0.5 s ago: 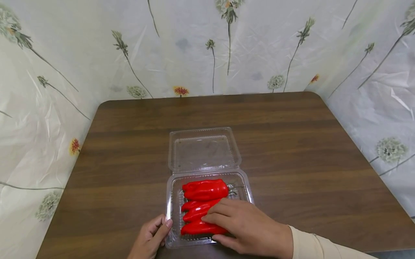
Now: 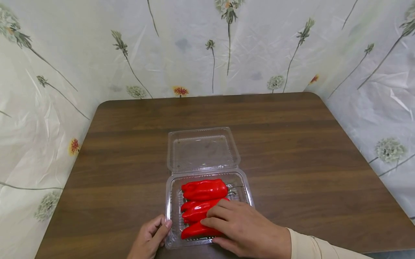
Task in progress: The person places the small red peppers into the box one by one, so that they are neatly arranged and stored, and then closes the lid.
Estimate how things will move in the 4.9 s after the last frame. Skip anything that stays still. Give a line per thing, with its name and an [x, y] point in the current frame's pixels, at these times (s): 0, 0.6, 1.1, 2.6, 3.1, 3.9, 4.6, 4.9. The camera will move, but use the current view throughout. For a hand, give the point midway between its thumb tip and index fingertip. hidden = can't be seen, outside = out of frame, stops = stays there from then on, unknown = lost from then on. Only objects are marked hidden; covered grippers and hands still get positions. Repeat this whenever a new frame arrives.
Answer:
clear plastic clamshell box: [207, 193] [207, 193] [207, 193] [208, 192] [208, 192] [210, 190] [211, 202] [212, 205]
left hand: [178, 225] [179, 225] [179, 225] [181, 241] stops
right hand: [215, 231] [216, 233] [218, 227] [239, 139] [239, 136] [255, 140] [264, 183] [262, 196]

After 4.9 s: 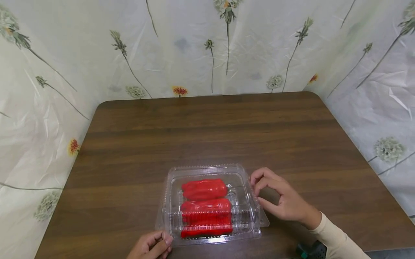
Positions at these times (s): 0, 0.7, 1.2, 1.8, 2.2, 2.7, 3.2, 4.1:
right hand: [261, 195] [259, 202] [262, 203] [274, 215] [270, 231] [265, 242] [265, 241] [269, 237]

